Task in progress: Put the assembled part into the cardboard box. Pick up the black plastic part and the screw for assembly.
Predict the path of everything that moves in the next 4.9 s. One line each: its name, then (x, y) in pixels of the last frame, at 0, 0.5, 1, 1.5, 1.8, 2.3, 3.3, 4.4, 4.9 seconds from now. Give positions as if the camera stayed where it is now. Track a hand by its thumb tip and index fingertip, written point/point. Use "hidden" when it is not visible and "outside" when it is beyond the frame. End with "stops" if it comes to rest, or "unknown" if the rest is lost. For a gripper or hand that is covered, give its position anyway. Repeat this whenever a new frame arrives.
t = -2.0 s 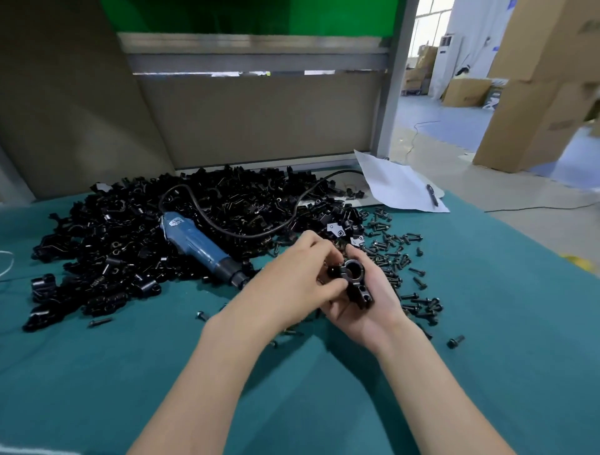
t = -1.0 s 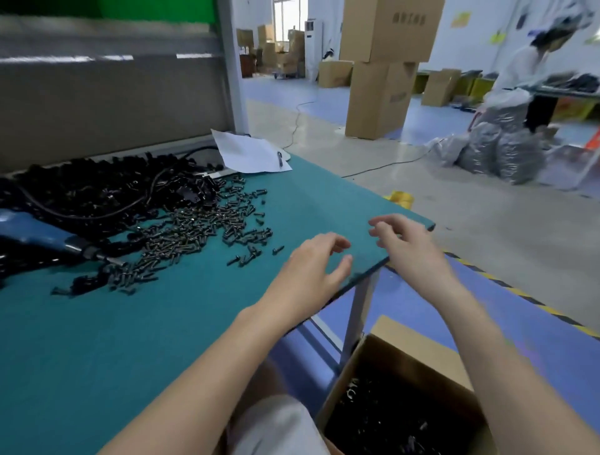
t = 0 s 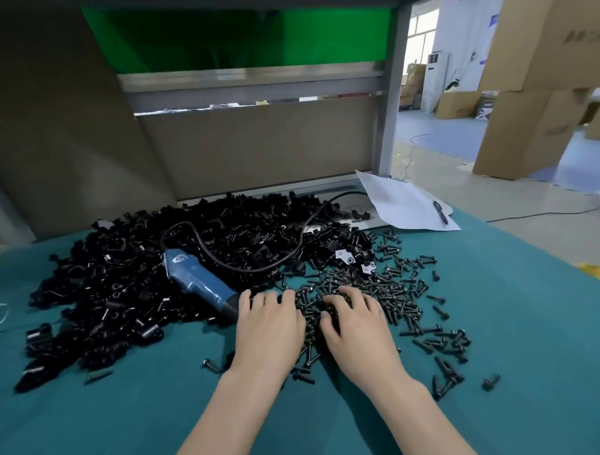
black plastic clamp body: hidden (361, 260) (362, 263) (360, 270) (329, 279) (327, 284) (331, 285) (324, 287) (365, 272)
black plastic clamp cap: hidden hidden hidden (288, 269) (290, 262) (291, 267) (276, 282) (314, 285) (356, 266)
left hand: (297, 303)/(289, 284) (294, 284)/(292, 300) (295, 285)/(302, 287) (281, 258)/(295, 268) (279, 254)/(291, 260) (292, 271)/(290, 255) (263, 258)/(283, 254) (309, 265)/(326, 271) (318, 283)/(320, 287)
right hand: (324, 309)/(325, 294) (349, 285)/(352, 264) (362, 269)/(372, 248) (361, 285)/(351, 257) (337, 275)/(314, 280) (330, 276)/(322, 278) (333, 272)/(312, 280) (321, 279)/(314, 262) (370, 257)/(349, 262)

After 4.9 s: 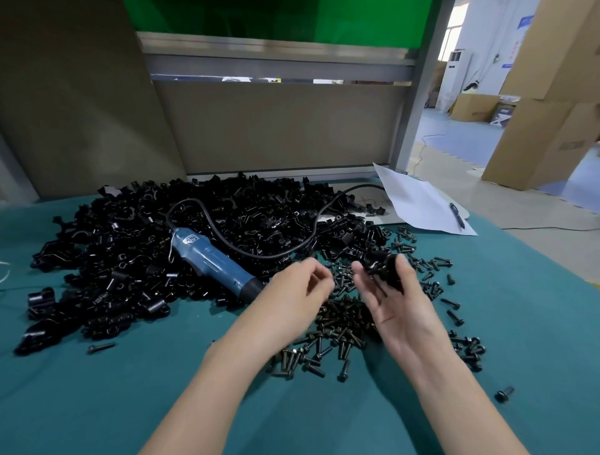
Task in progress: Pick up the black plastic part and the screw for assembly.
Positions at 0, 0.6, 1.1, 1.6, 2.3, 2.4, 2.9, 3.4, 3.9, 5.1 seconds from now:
black plastic clamp body: (387, 269) (397, 274) (389, 273) (350, 288) (349, 289) (348, 289) (348, 291) (349, 291) (346, 294) (345, 296)
black plastic clamp cap: (377, 263) (386, 264) (379, 265) (334, 282) (332, 284) (331, 284) (332, 287) (333, 287) (330, 289) (329, 292)
left hand: (338, 277)/(338, 281) (349, 332)/(343, 322) (345, 323)/(342, 324) (318, 260)/(329, 261) (320, 268)/(325, 267) (323, 263)/(324, 275) (327, 267)/(325, 271) (323, 265)/(328, 279) (322, 268)/(323, 288) (323, 269)/(322, 290)
right hand: (394, 255)/(369, 257) (406, 257)/(379, 254) (399, 256)/(374, 256) (339, 274)/(332, 262) (333, 284)/(327, 267) (332, 284)/(326, 265) (334, 280)/(328, 265) (337, 282)/(329, 267) (331, 283)/(325, 270) (332, 287)/(322, 273)

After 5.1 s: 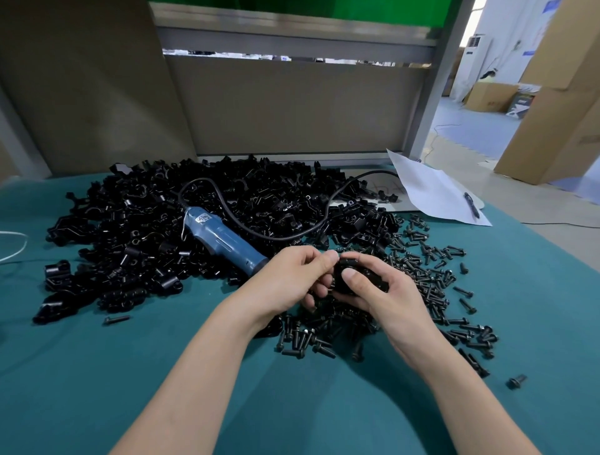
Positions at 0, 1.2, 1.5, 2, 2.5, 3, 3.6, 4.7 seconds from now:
black plastic clamp body: (359, 279) (356, 278) (357, 271) (364, 269) stops
black plastic clamp cap: (343, 274) (343, 274) (349, 267) (356, 266) (358, 263) (358, 263) (364, 262) (357, 267)
dark metal screw: hidden hidden hidden hidden (341, 288) (350, 266) (359, 267) (347, 275)
left hand: (337, 251)/(335, 272) (340, 257)/(340, 255) (322, 283)/(319, 298) (309, 338)/(307, 324) (339, 294)/(339, 297) (346, 261)/(348, 260) (363, 267)/(358, 263) (347, 267)/(343, 294)
right hand: (346, 269)/(337, 255) (348, 267)/(337, 254) (356, 263)/(346, 252) (364, 256)/(352, 250) (368, 256)/(353, 250) (369, 255)/(349, 252) (372, 253)/(354, 251) (361, 260)/(352, 248)

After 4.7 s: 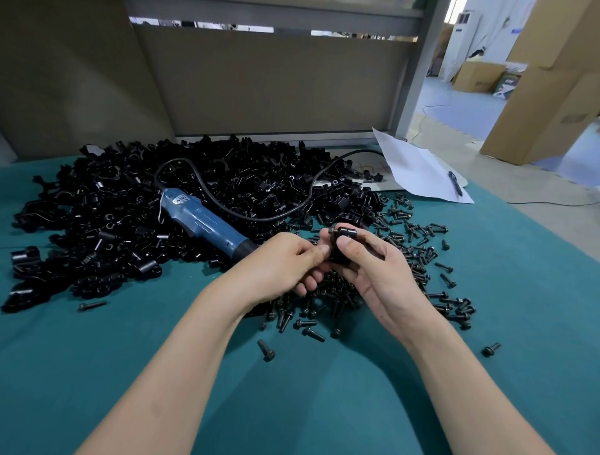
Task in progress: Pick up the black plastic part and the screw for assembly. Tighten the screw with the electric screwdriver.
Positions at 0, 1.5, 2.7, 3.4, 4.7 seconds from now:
blue electric screwdriver: (206, 225) (213, 230) (206, 196) (217, 214) (219, 211)
left hand: (328, 245)/(325, 272) (251, 224)/(238, 230) (221, 164)/(218, 176) (238, 192)/(235, 200) (244, 192)/(241, 199)

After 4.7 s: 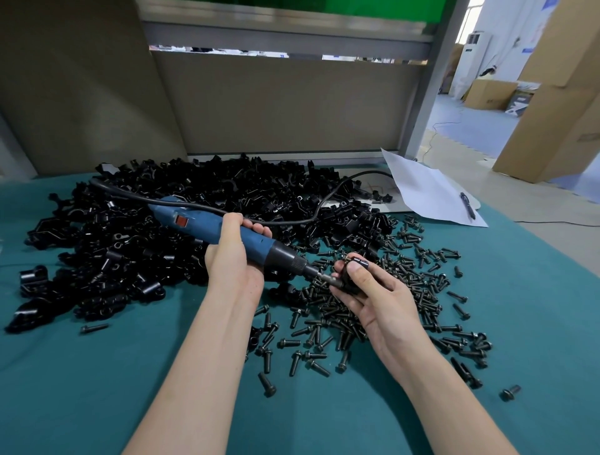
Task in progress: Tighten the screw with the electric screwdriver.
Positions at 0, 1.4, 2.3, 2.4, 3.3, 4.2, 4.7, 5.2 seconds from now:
blue electric screwdriver: (225, 235) (210, 241) (211, 238) (211, 239) (214, 240) (213, 249) (210, 245) (197, 261)
black plastic clamp body: (356, 279) (358, 277) (357, 279) (356, 279) (355, 280) (347, 284) (356, 291) (453, 358)
black plastic clamp cap: (348, 275) (342, 267) (342, 270) (341, 269) (341, 271) (331, 275) (346, 287) hidden
left hand: (250, 215)/(247, 223) (225, 215)/(221, 222) (231, 213)/(224, 220) (231, 214)/(224, 220) (233, 216)/(224, 222) (227, 222)/(223, 230) (208, 218)/(202, 222) (457, 333)/(448, 337)
right hand: (352, 269)/(344, 259) (332, 273)/(334, 251) (329, 274)/(332, 256) (330, 276)/(332, 256) (329, 272)/(330, 255) (318, 283)/(322, 262) (373, 251)/(344, 267) (454, 278)/(430, 306)

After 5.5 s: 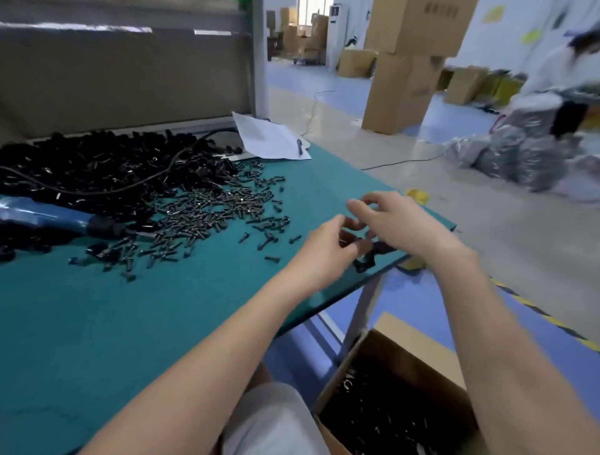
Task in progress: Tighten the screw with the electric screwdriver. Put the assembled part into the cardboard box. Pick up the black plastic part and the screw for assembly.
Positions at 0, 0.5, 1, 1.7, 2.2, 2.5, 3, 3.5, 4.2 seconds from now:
black plastic clamp body: hidden hidden hidden (209, 175) (239, 182) (228, 175) (214, 174) (145, 200) (146, 200)
black plastic clamp cap: hidden hidden hidden hidden hidden hidden (158, 168) (129, 205) (134, 200)
left hand: (372, 237)/(362, 229) (261, 231)/(261, 216) (185, 227)/(167, 206) (181, 220)/(180, 224) (183, 182)/(182, 178) (194, 185)/(190, 175) (166, 169)/(169, 154) (131, 214)/(131, 189) (140, 208)/(134, 185)
right hand: (348, 199)/(351, 216) (277, 225)/(276, 221) (191, 215)/(210, 192) (196, 177)/(203, 165) (253, 162)/(229, 161) (230, 163)/(227, 163) (217, 157)/(203, 161) (137, 190)/(137, 183) (140, 189)/(140, 186)

